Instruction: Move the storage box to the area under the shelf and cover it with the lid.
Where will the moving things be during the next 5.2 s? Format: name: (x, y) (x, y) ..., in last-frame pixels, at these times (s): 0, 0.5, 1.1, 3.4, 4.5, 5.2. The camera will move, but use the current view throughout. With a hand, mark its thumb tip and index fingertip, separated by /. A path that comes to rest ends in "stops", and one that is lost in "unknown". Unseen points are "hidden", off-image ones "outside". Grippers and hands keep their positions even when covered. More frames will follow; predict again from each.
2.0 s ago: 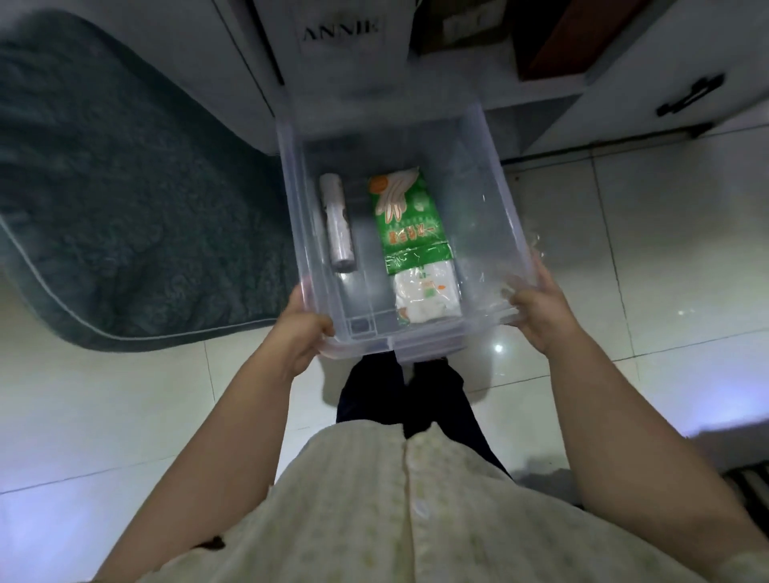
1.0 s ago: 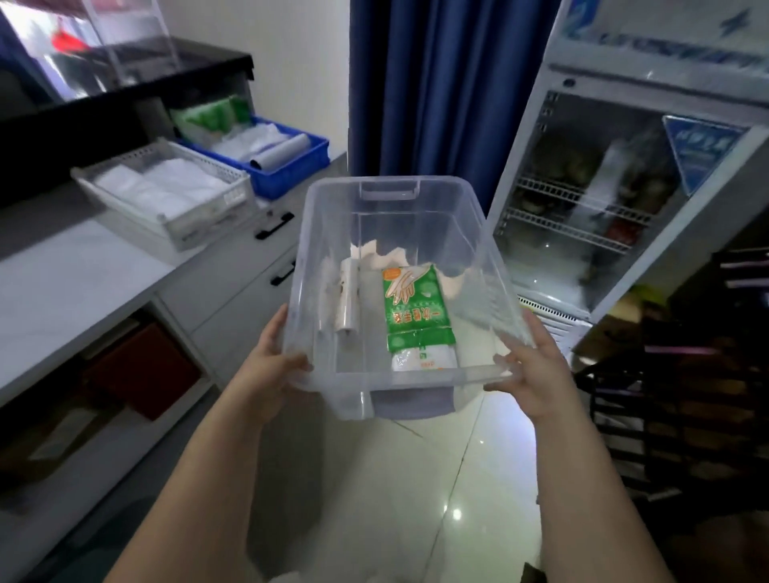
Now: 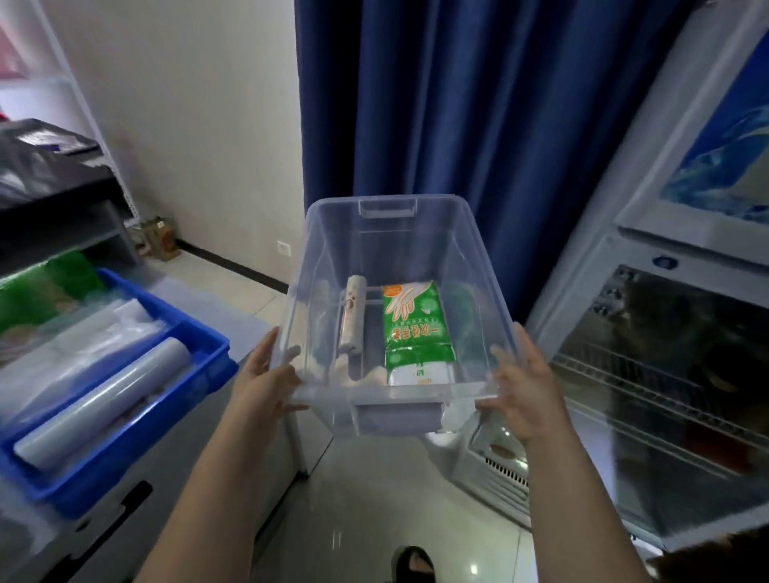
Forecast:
clear plastic storage box: (394, 313) (303, 232) (222, 199) outside outside outside
left hand: (302, 373)/(285, 331) (263, 251)/(236, 227) (195, 190)/(172, 192) outside outside outside
right hand: (493, 366)/(509, 325) (385, 208)/(387, 189) (278, 153)/(278, 143) outside outside outside

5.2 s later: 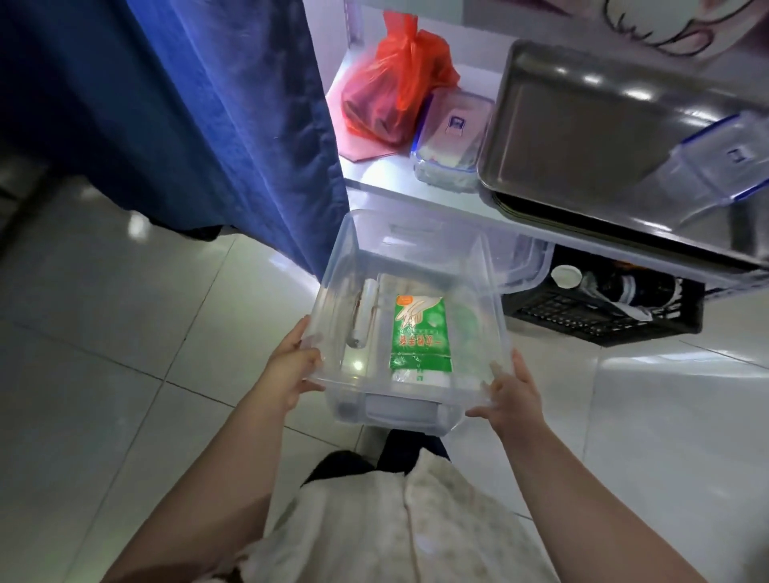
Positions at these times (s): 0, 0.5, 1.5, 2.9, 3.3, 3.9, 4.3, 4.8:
clear plastic storage box: (408, 319) (399, 269) (399, 246) (398, 238) stops
clear plastic box lid: (505, 255) (505, 255) (505, 255) (495, 251) (447, 252) (468, 274) (457, 271) (400, 239)
left hand: (316, 361)/(310, 319) (315, 280)/(319, 259) (341, 248)/(349, 251) (541, 278)/(537, 267) unknown
right hand: (485, 373)/(507, 346) (452, 317)/(478, 286) (430, 285)/(441, 282) (473, 280)/(469, 279) (458, 302)/(460, 297) (478, 331)/(491, 332) (469, 345)/(490, 338) (440, 288)/(467, 277)

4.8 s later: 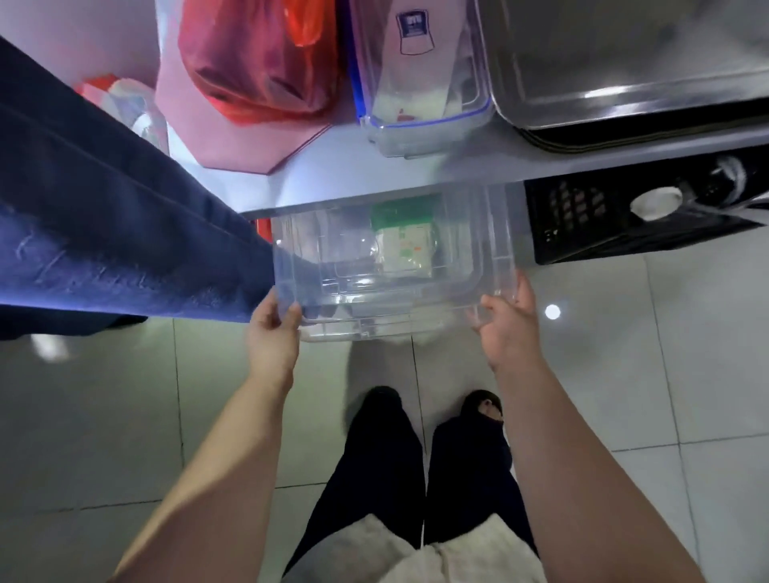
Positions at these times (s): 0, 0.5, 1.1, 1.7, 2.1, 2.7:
clear plastic storage box: (379, 246) (379, 246) (379, 246) (390, 244) (388, 242) (392, 237)
clear plastic box lid: (396, 258) (378, 247) (387, 248) (387, 243) (386, 242) (395, 237)
left hand: (296, 302)/(299, 285) (280, 279)/(278, 264) (306, 296)/(286, 298) (370, 302)/(377, 270) (369, 296)/(372, 269) (414, 283)/(422, 243)
right hand: (484, 302)/(514, 268) (457, 264)/(483, 238) (478, 273)/(502, 252) (417, 293)/(407, 266) (420, 291)/(413, 264) (472, 267)/(459, 243)

